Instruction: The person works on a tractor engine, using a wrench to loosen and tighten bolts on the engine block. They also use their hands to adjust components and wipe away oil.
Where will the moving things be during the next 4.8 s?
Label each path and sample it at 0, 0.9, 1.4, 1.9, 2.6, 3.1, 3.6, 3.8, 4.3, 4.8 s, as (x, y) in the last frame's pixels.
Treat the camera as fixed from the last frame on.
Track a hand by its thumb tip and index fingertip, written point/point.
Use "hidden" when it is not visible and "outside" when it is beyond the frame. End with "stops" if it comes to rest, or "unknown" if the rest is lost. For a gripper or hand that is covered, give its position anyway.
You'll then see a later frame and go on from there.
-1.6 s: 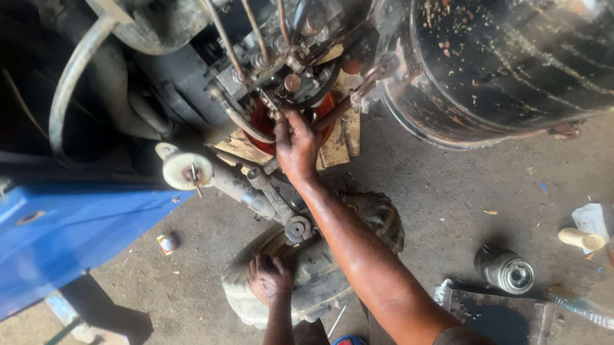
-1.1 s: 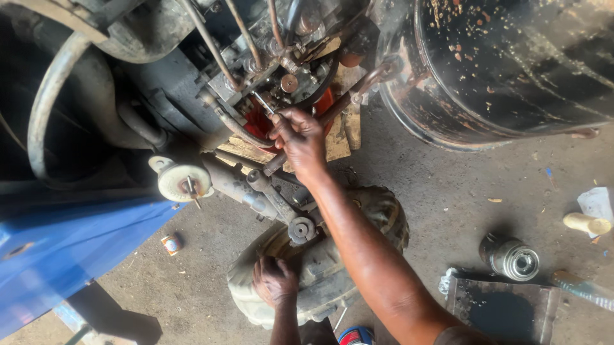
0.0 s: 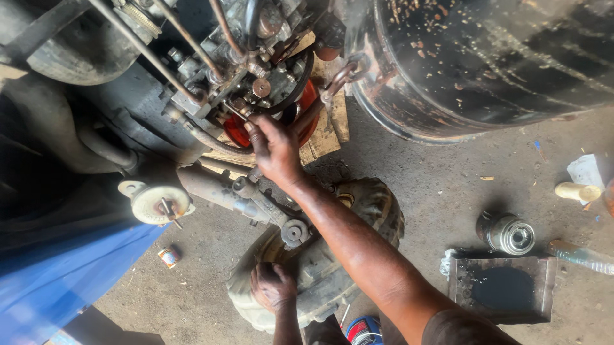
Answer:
L-shaped metal hex key: (236, 112) (245, 101) (241, 104) (241, 104) (242, 108) (248, 107) (244, 108) (245, 110) (264, 108) (254, 98)
left hand: (273, 260)/(262, 258) (281, 263)/(272, 264) (280, 263)/(272, 263) (279, 263)/(271, 263) (279, 263)/(272, 264) (282, 263)/(272, 263) (281, 264)/(273, 264) (280, 264)/(274, 265) (277, 262)/(263, 263) (279, 266)/(272, 265)
right hand: (253, 128)/(248, 126) (258, 119)/(254, 118) (255, 121)/(253, 120) (251, 119)/(249, 120) (255, 130)/(253, 118) (271, 110)/(257, 122) (265, 114)/(256, 123) (269, 121)/(259, 126) (282, 123)/(278, 121) (270, 120)/(268, 114)

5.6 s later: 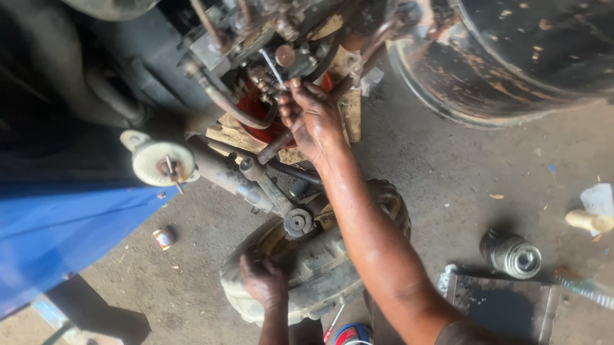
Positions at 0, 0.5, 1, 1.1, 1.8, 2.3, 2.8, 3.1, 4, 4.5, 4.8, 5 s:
L-shaped metal hex key: (272, 69) (269, 70) (268, 72) (269, 72) hidden hidden hidden hidden (270, 71) (271, 73) (273, 79) (278, 85)
small dark grey rag: hidden hidden (277, 137) (275, 137) hidden hidden hidden hidden (289, 111) hidden hidden hidden
left hand: (261, 253)/(256, 243) (277, 107)/(280, 97) (273, 91)/(285, 88) (271, 94)/(285, 94) (282, 79)/(271, 72) (281, 73)/(277, 60) (284, 94)/(270, 83) (281, 96)/(275, 78) (277, 88)/(274, 70) (283, 84)/(261, 79) (284, 95)/(276, 98) (290, 97)/(290, 98)
right hand: (296, 84)/(289, 83) (289, 87)/(287, 84) (296, 89)/(283, 91) (288, 87)/(275, 90) (285, 93)/(277, 91) (282, 105)/(292, 78) (283, 95)/(287, 87) (298, 89)/(295, 79) (279, 98)/(287, 98) (287, 101)/(287, 86) (295, 103)/(295, 90) (314, 106)/(304, 97)

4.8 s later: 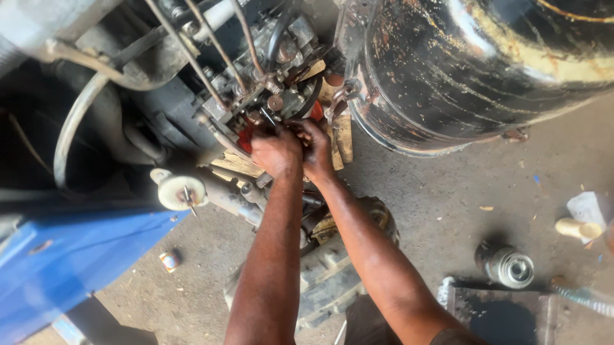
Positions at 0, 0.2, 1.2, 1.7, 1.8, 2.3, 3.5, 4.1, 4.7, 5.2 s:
L-shaped metal hex key: (269, 117) (273, 122) (253, 121) (251, 118) (250, 118) stops
left hand: (278, 129)/(272, 131) (284, 131)/(283, 132) (258, 132)/(253, 125) (255, 129)/(254, 126) stops
right hand: (288, 136)/(288, 124) (304, 138)/(295, 131) (276, 139)/(273, 135) (271, 139)/(272, 134) (272, 137)/(273, 135) (268, 144)/(268, 142) (264, 140)/(260, 141) (265, 138)/(272, 128) (265, 146)/(271, 133) (264, 144)/(268, 135)

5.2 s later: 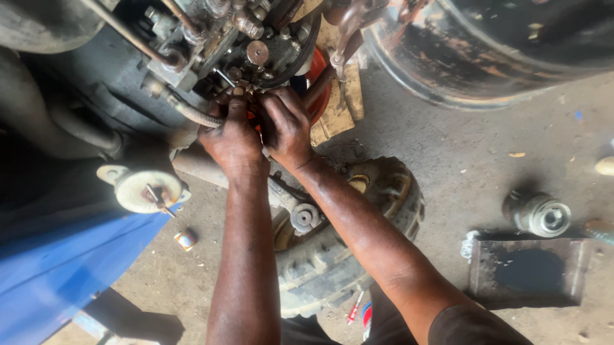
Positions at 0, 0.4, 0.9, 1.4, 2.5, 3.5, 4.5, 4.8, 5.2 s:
L-shaped metal hex key: (225, 79) (239, 80) (302, 103) (282, 116) (228, 72) (232, 71) (230, 75) (235, 74) (253, 68)
small dark grey rag: hidden hidden hidden hidden (258, 151) (253, 152) (236, 148) (245, 147) (245, 145)
left hand: (237, 97)/(239, 93) (245, 123)/(236, 119) (276, 141)/(283, 132) (279, 126)/(285, 125) (245, 135)/(237, 80) (239, 135)/(235, 77) (205, 125)/(228, 79) (203, 107)/(235, 75) (203, 105)/(237, 75)
right hand: (255, 110)/(257, 98) (263, 98)/(259, 96) (292, 127)/(291, 117) (295, 118)/(292, 114) (249, 95)/(232, 85) (247, 91)/(235, 82) (246, 79)/(243, 80) (262, 65)/(260, 68) (266, 47)/(277, 47)

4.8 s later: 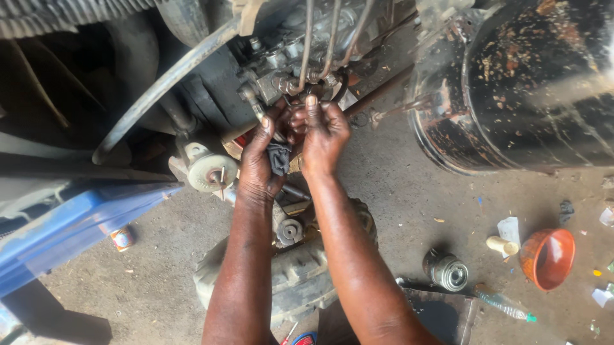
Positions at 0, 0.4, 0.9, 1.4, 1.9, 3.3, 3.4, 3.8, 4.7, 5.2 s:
L-shaped metal hex key: (289, 102) (301, 101) (301, 100) (317, 116) (301, 93) hidden hidden hidden (289, 90) (297, 90)
small dark grey rag: (278, 158) (278, 157) (277, 158) (280, 173) hidden (272, 159) (274, 160) (267, 162) (264, 160) (272, 158)
left hand: (266, 119)/(283, 101) (267, 118)/(283, 101) (267, 116)/(283, 99) (292, 155)/(279, 146) (280, 158)/(277, 141) (262, 112)/(285, 103) (265, 110)/(288, 101) (261, 112)/(279, 103) (256, 111)/(275, 101) (267, 116)/(281, 96)
right hand: (312, 102)/(309, 104) (318, 91)/(323, 93) (317, 88)/(324, 90) (326, 104)/(330, 109) (299, 116)/(306, 120) (264, 127)/(268, 112) (264, 131)/(267, 115) (261, 130)/(266, 118) (259, 118)/(266, 110) (297, 103)/(302, 95)

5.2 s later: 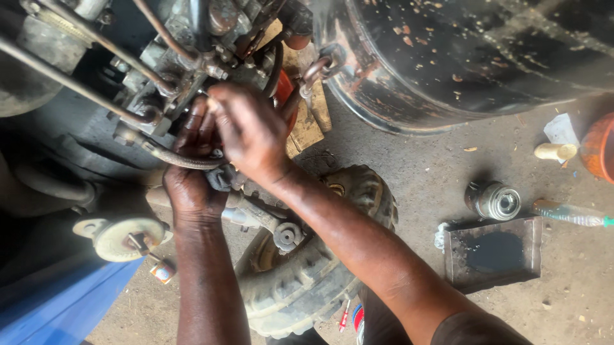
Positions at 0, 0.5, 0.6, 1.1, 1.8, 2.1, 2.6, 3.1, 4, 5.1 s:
L-shaped metal hex key: (203, 93) (242, 115) (254, 132) (250, 129) (245, 126) (218, 107) (212, 106) (214, 108) (214, 103) (224, 107)
small dark grey rag: (221, 177) (227, 179) hidden hidden hidden (206, 185) (213, 204) hidden hidden hidden
left hand: (191, 135)/(202, 103) (185, 142)/(203, 121) (190, 165)/(204, 155) (245, 156)/(242, 154) (218, 163)/(222, 166) (211, 158)/(184, 166) (220, 178)/(208, 181) (280, 253)/(276, 249) (292, 256)/(280, 253) (293, 253)/(280, 248)
right hand: (212, 108)/(212, 96) (259, 106)/(271, 85) (270, 119)/(282, 97) (263, 161)/(261, 152) (257, 143)/(259, 151) (231, 125)/(235, 142) (224, 127)/(225, 139) (223, 127)/(224, 134) (234, 123)/(233, 125) (241, 113)/(229, 127)

